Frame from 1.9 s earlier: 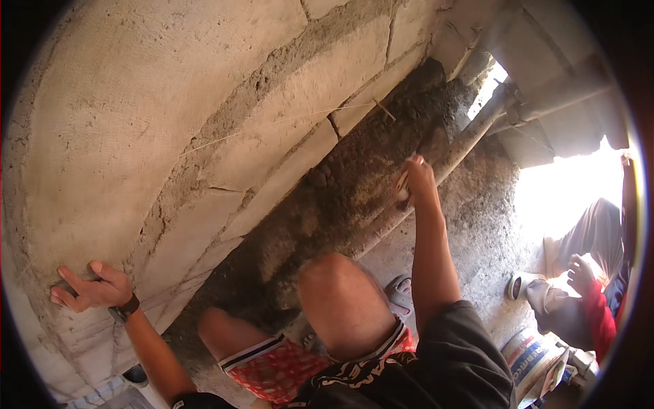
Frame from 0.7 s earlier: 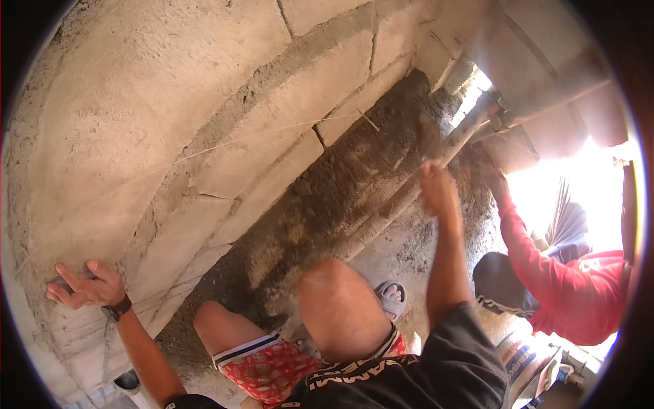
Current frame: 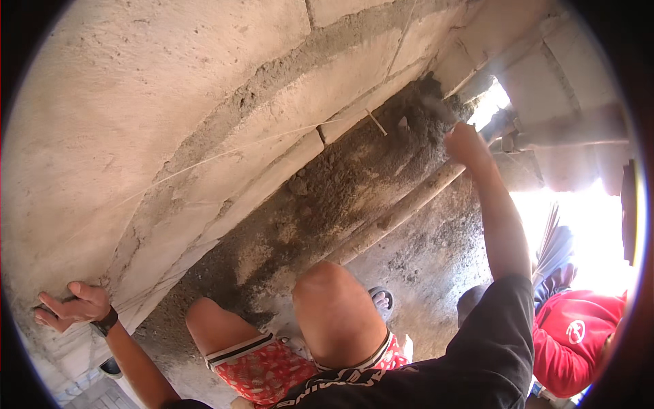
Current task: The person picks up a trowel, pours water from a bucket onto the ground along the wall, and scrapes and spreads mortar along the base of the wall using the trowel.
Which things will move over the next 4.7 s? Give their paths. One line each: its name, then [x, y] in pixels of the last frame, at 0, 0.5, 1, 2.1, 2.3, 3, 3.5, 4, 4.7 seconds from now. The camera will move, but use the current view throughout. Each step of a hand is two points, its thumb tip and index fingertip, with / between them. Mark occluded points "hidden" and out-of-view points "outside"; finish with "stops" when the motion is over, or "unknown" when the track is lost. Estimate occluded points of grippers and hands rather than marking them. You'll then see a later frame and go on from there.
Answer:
metal trowel with wooden handle: [441, 112] [443, 106] [438, 133] [361, 175] [355, 208] [394, 178] [426, 115] [402, 146] [427, 123]
right hand: [453, 134]/[453, 129] [457, 128]/[440, 106] [436, 160]/[438, 165] [343, 210]/[360, 197] [359, 250]/[361, 243] [360, 193]/[362, 192] [401, 149]/[404, 148] [428, 185]/[434, 185] [436, 154]/[439, 156]

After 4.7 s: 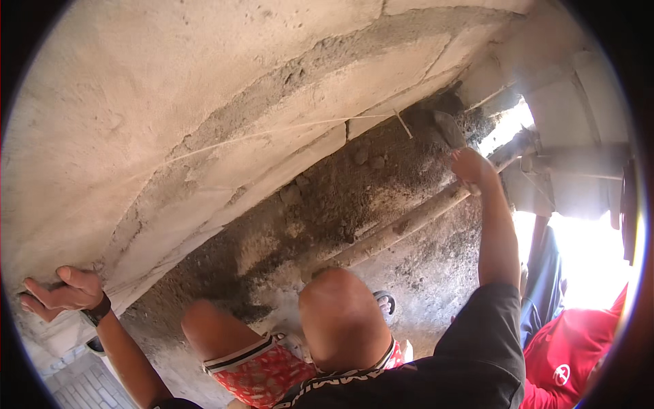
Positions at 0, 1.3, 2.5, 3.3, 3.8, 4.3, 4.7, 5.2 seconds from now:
metal trowel with wooden handle: [450, 132] [419, 153] [332, 214] [473, 206] [451, 215] [437, 212] [470, 246] [438, 266]
left hand: [58, 262]/[25, 270] [60, 263]/[25, 270] [62, 258]/[32, 251] [55, 264]/[32, 267] unknown
right hand: [455, 164]/[457, 167] [404, 181]/[405, 183] [320, 254]/[326, 252] [470, 227]/[466, 238] [442, 234]/[439, 243] [441, 231]/[437, 237] [453, 273]/[448, 277] [419, 303]/[416, 307]

